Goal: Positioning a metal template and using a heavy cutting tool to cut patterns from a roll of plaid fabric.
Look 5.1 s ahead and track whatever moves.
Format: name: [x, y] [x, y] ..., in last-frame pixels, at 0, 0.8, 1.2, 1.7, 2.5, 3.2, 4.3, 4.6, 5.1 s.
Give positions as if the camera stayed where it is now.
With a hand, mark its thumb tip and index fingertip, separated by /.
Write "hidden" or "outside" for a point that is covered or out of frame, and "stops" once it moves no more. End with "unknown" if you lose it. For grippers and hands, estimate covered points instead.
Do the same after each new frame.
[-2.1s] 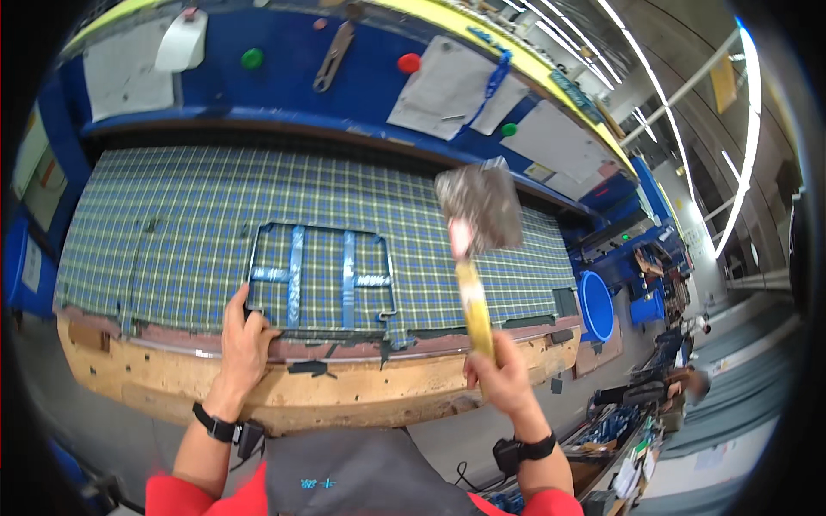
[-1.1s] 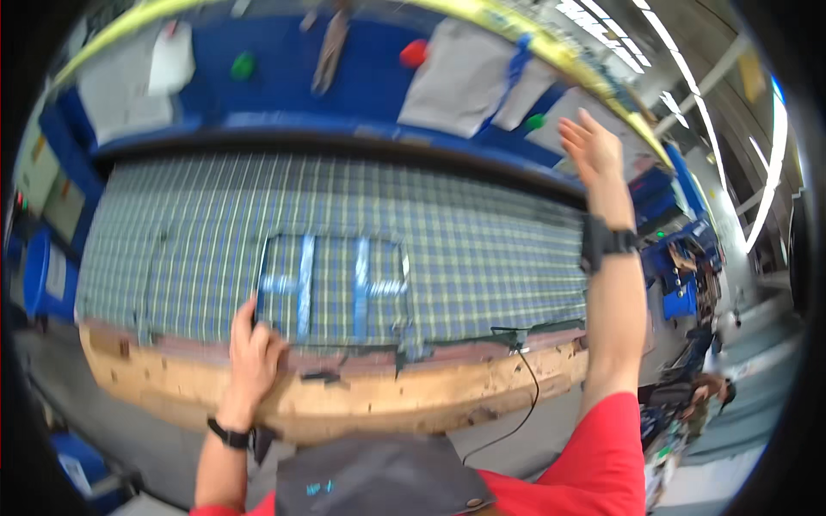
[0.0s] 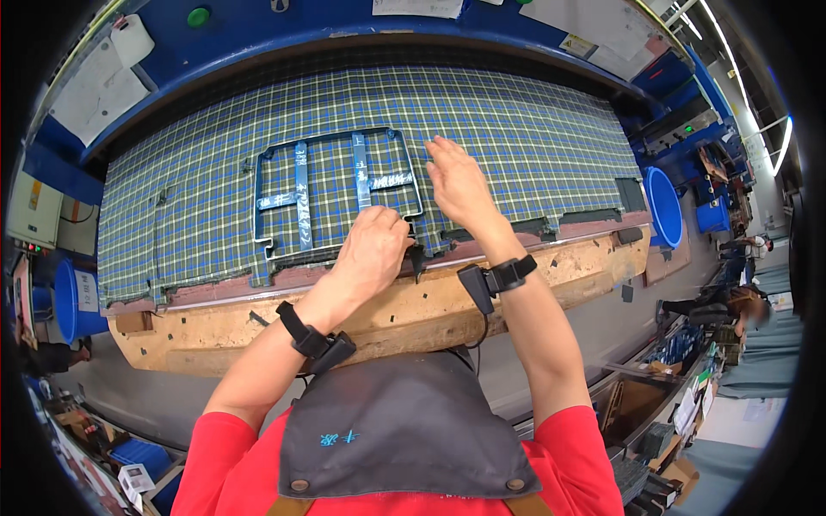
blue metal cutting die: [334, 191] [334, 191] [333, 184] [330, 181] [336, 194] [343, 187] [333, 186] [344, 167] [439, 208]
left hand: [406, 243]/[405, 231] [405, 234]/[400, 229] [395, 219]/[393, 212] [370, 172]/[388, 155] [314, 188]/[298, 162] [344, 183]/[306, 153] [322, 265]/[301, 259] [314, 250]/[306, 247] [308, 266]/[316, 251]
right hand: [431, 163]/[428, 143] [421, 171]/[419, 142] [407, 171]/[420, 160] [409, 186]/[412, 175] [407, 178]/[414, 150] [379, 200]/[399, 163] [375, 193]/[399, 153] [388, 187]/[418, 145] [540, 213]/[536, 171]

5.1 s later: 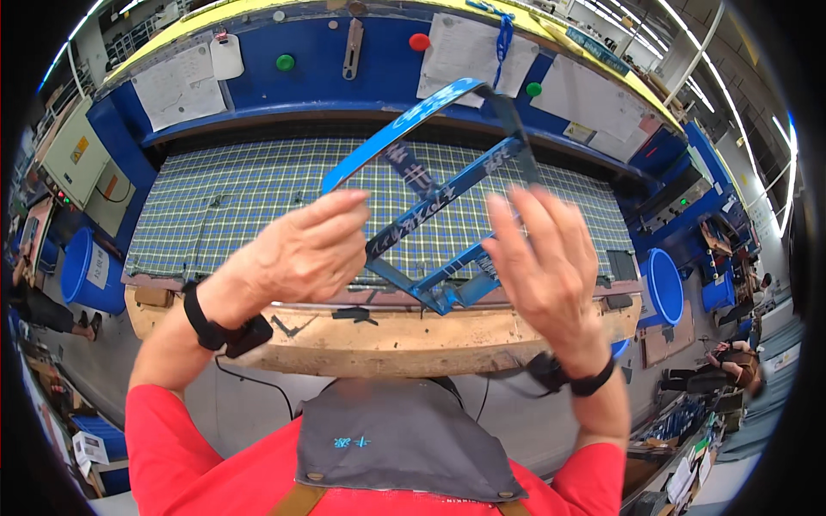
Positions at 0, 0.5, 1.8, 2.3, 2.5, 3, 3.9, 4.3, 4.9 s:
blue metal cutting die: [432, 193] [518, 262] [525, 219] [511, 222] [494, 228] [494, 219] [489, 229] stops
left hand: [339, 255]/[348, 244] [426, 268]/[435, 257] [434, 316]/[439, 273] [431, 325]/[434, 285] stops
right hand: [508, 232]/[497, 193] [537, 264]/[501, 252] [551, 225]/[561, 218] [539, 228]/[550, 218] [521, 233]/[533, 221] [520, 222]/[531, 211] [516, 235]/[529, 225] [517, 239]/[529, 230] [544, 232]/[551, 215]

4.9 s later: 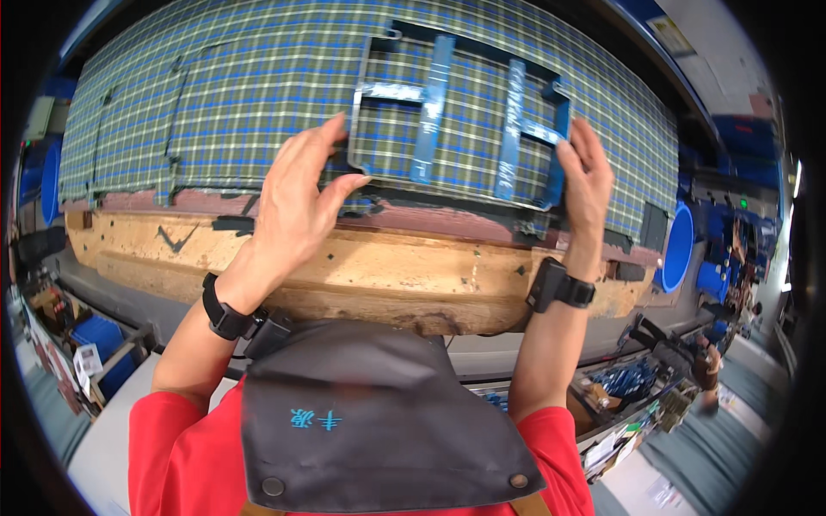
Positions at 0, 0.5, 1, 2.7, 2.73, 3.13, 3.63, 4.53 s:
blue metal cutting die: [465, 119] [444, 109] [448, 110] [460, 128] [459, 128] [442, 121] [440, 123] [473, 126]
left hand: [356, 178]/[346, 116] [330, 171]/[325, 117] [332, 171]/[328, 115] [341, 205]/[340, 142] [339, 204]/[336, 143] [310, 203]/[312, 145] [316, 204]/[312, 147] [376, 215]/[364, 140]
right hand: [560, 143]/[578, 120] [543, 133]/[553, 99] [547, 132]/[555, 97] [560, 178]/[573, 138] [556, 176]/[568, 136] [539, 161]/[552, 117] [538, 161]/[549, 115] [579, 167]/[595, 140]

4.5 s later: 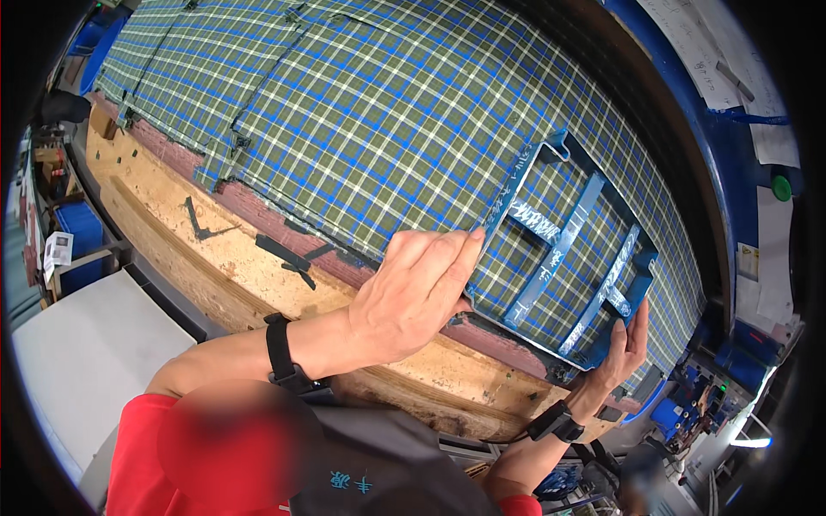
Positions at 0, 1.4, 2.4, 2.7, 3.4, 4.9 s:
blue metal cutting die: [565, 252] [560, 243] [537, 197] [540, 194] [535, 197] [546, 253]
wooden sliding press table: [323, 299] [323, 299] [323, 299] [323, 299] [323, 299] [371, 319]
left hand: [444, 298]/[485, 233] [449, 277]/[483, 211] [417, 209]/[444, 164] [418, 204]/[444, 163] [410, 217]/[439, 172] [268, 235]/[267, 225]
right hand: [622, 318]/[642, 297] [616, 310]/[638, 287] [612, 264]/[628, 237] [613, 268]/[630, 240] [606, 271]/[625, 242] [549, 377]/[550, 373]

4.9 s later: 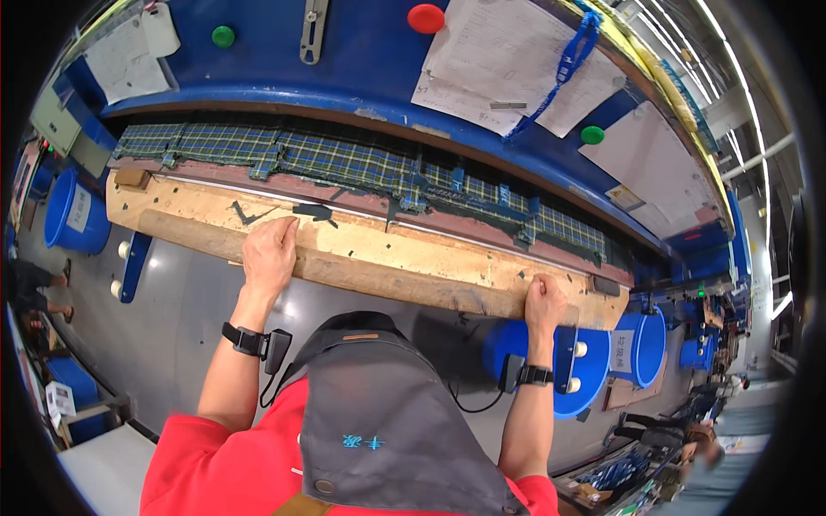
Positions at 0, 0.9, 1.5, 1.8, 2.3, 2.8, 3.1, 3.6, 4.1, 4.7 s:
yellow-handled mallet: hidden [664, 61] [664, 61] [664, 61] [664, 61] [664, 61] [664, 61] [664, 61] [623, 12] [750, 150]
wooden sliding press table: [381, 255] [400, 216] [400, 216] [400, 216] [395, 225] [390, 276] [412, 274] [437, 283] stops
green and blue plaid fabric: [374, 168] [396, 163] [396, 163] [396, 163] [396, 163] [381, 186] [408, 174] [460, 150] stops
left hand: [295, 225]/[292, 222] [231, 62]/[227, 23] [295, 180]/[290, 181] [292, 180]/[286, 184] [290, 186]/[280, 196] [293, 257]/[286, 258] [322, 255]/[310, 257] [441, 224]/[435, 205] [443, 234]/[436, 221] [440, 231]/[434, 225]
right hand: [537, 280]/[536, 279] [581, 162]/[601, 122] [551, 255]/[553, 246] [553, 254]/[554, 245] [553, 260]/[554, 251] [536, 300]/[537, 297] [534, 295]/[532, 294] [624, 121]/[617, 130] [601, 6]/[583, 9] [757, 188]/[743, 158]

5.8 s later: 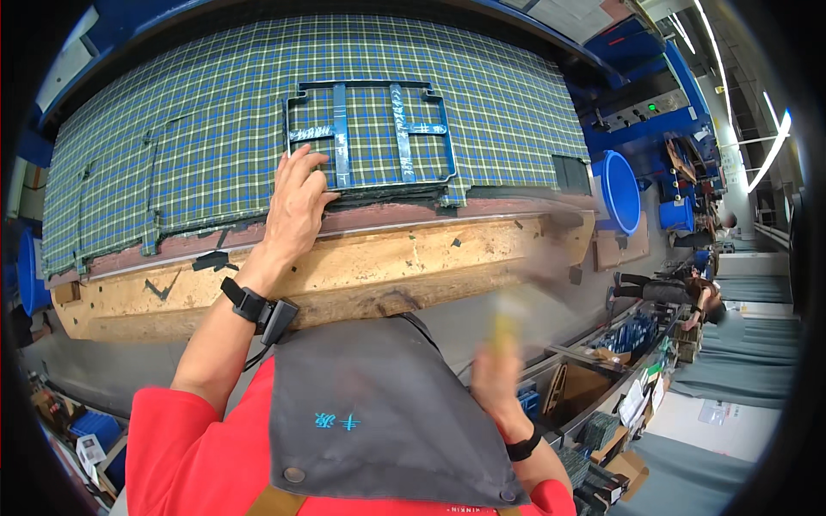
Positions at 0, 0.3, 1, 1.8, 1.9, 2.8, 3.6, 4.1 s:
yellow-handled mallet: [529, 284] [590, 211] [720, 219] [578, 185] [453, 204] outside hidden hidden
left hand: [327, 190]/[317, 190] [321, 195]/[309, 195] [328, 195]/[316, 191] [328, 192]/[317, 186] [329, 192]/[319, 189] [330, 193]/[318, 166] [330, 194]/[315, 173] [419, 183]/[423, 170]
right hand: [486, 357]/[497, 349] [509, 329]/[514, 326] [572, 286]/[572, 279] [510, 275]/[523, 273] [476, 291]/[492, 286] [529, 57]/[521, 61] [558, 154]/[547, 141] [475, 154]/[470, 138]

